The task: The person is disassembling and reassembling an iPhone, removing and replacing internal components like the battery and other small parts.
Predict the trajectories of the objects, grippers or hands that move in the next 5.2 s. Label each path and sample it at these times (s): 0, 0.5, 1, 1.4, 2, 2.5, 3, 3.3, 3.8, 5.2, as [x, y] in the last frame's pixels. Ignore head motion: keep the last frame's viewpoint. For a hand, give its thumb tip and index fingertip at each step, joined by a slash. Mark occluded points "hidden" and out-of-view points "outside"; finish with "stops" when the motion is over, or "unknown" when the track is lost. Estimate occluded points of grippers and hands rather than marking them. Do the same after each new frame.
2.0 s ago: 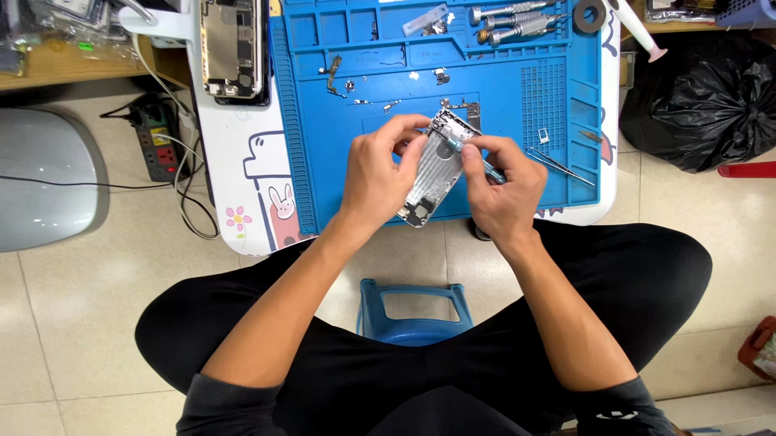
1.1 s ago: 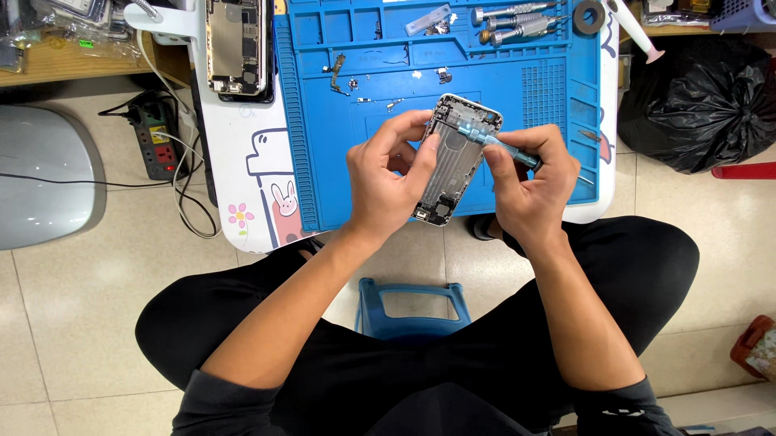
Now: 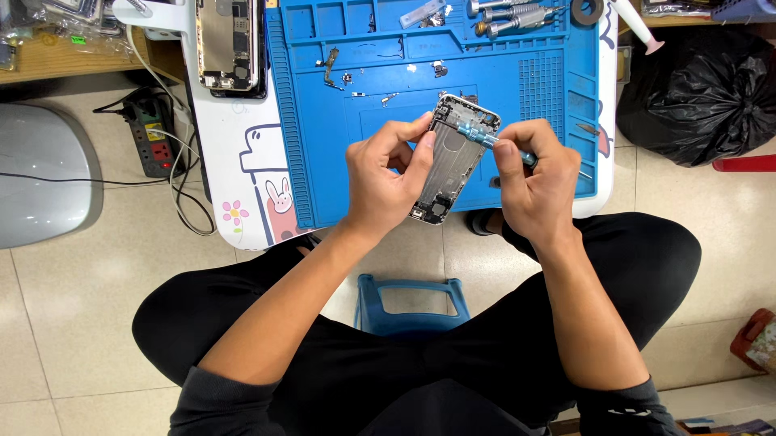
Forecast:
silver iPhone rear housing: [452, 159] [457, 157] [456, 159] [455, 161] [451, 161] [449, 167] [449, 157] [449, 153] [446, 160] [410, 159]
light blue precision screwdriver: [493, 142] [496, 146] [495, 147] [494, 149] [494, 147] [487, 152] [488, 145] [498, 139] [541, 105] [600, 50]
left hand: [426, 138]/[429, 120] [430, 134]/[434, 118] [432, 135]/[436, 121] [434, 138]/[438, 126] [429, 136]/[435, 124] [425, 145]/[430, 132] [422, 142]/[432, 116] [419, 130]/[435, 103] [426, 135]/[440, 108] [395, 152]/[392, 121]
right hand: [501, 136]/[496, 143] [497, 139]/[492, 150] [483, 146]/[492, 153] [503, 136]/[490, 167] [485, 141]/[488, 154] [484, 140]/[485, 169] [489, 132]/[483, 162] [500, 129]/[493, 149] [539, 126]/[535, 107] [591, 64]/[587, 54]

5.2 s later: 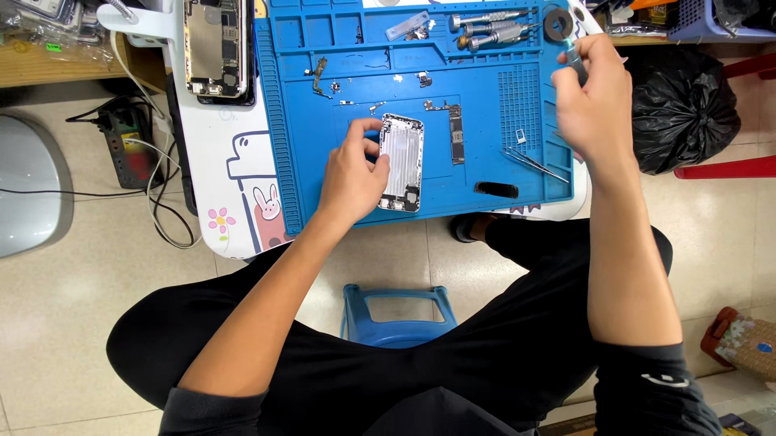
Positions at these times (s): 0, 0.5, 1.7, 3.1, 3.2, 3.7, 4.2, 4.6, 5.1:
light blue precision screwdriver: [575, 63] [513, 86] [509, 81] [513, 79] [511, 79] [508, 80] [477, 87] [438, 120] [450, 111]
left hand: [385, 158]/[381, 128] [390, 161]/[377, 133] [386, 141]/[373, 128] [197, 55]/[185, 91] [218, 47]/[197, 119] [340, 101]/[316, 112] [385, 111]/[390, 118] [405, 112]/[415, 108] [409, 107]/[421, 114]
right hand: [568, 76]/[564, 67] [501, 92]/[507, 81] [503, 90]/[510, 81] [501, 89]/[513, 77] [499, 89]/[511, 82] [500, 87]/[511, 78] [457, 89]/[457, 93] [416, 116]/[412, 116] [412, 111]/[427, 104]

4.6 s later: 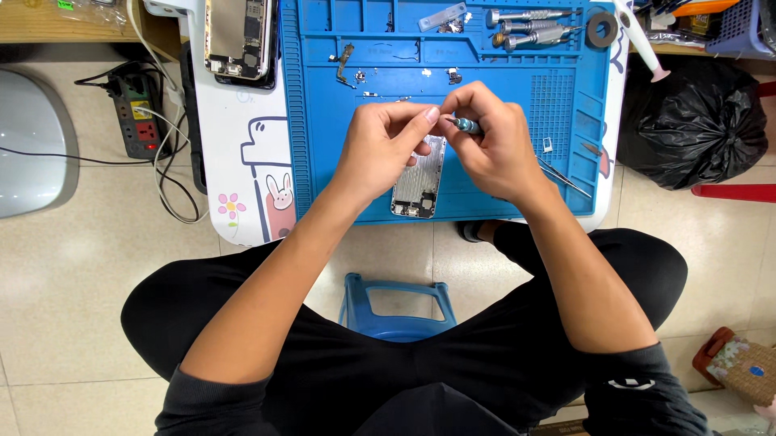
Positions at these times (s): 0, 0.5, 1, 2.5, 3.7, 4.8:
light blue precision screwdriver: [467, 125] [482, 117] [494, 102] [503, 114] [507, 110] [440, 164]
left hand: [433, 113]/[444, 109] [439, 109]/[450, 117] [425, 89]/[438, 91] [427, 91]/[443, 86] [418, 121]/[419, 106] [392, 171]/[391, 146]
right hand: [444, 118]/[440, 118] [441, 113]/[458, 107] [475, 104]/[485, 92] [478, 106]/[478, 96] [489, 100]/[492, 93] [429, 166]/[432, 161]

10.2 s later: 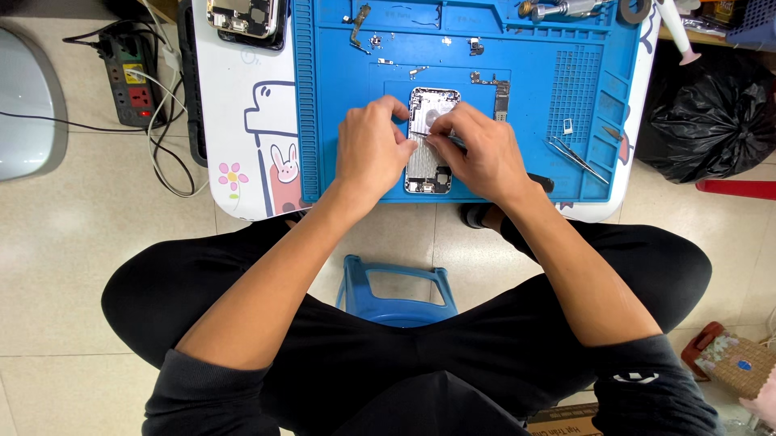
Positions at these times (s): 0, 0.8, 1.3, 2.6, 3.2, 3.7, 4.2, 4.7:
silver iPhone rear housing: [432, 140] [430, 141] [433, 140] [435, 141] [436, 145] [435, 146] [424, 149] [418, 151]
light blue precision screwdriver: [451, 139] [447, 138] [486, 119] [593, 87] [519, 110] [469, 136] [455, 135] [444, 121]
left hand: [411, 145]/[406, 116] [410, 147]/[407, 110] [421, 135]/[405, 110] [416, 125]/[405, 108] [413, 126]/[405, 86] [392, 122]/[393, 87] [383, 119]/[383, 79] [386, 121]/[389, 117]
right hand: [437, 135]/[434, 134] [429, 134]/[430, 131] [462, 115]/[465, 100] [563, 87]/[565, 89] [508, 106]/[505, 115] [462, 147]/[471, 150] [452, 138]/[453, 131] [438, 125]/[440, 110]

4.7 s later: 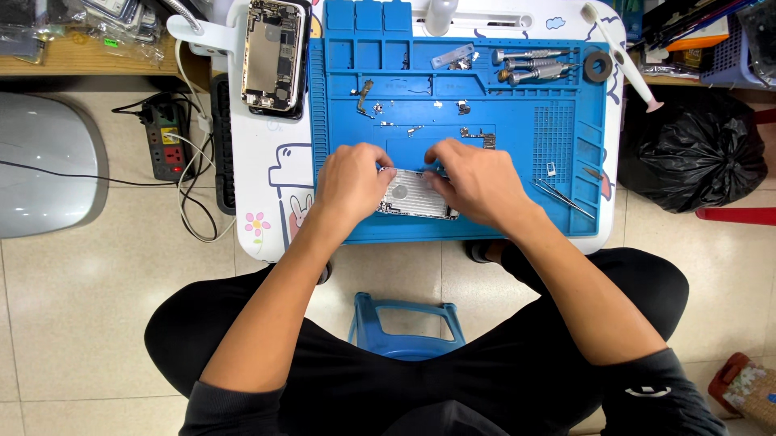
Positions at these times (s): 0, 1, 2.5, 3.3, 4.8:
light blue precision screwdriver: [438, 168] [605, 89] [585, 120] stops
metal tweezers: [564, 200] [564, 200] [442, 70] [408, 60] [414, 188]
left hand: [388, 171]/[390, 167] [395, 174]/[386, 170] [373, 151]/[361, 135] [388, 147]/[376, 133] [384, 178]/[387, 174]
right hand: [432, 173]/[433, 161] [587, 92]/[599, 84] [457, 73]/[451, 68] [411, 59]/[421, 71] [428, 191]/[427, 193]

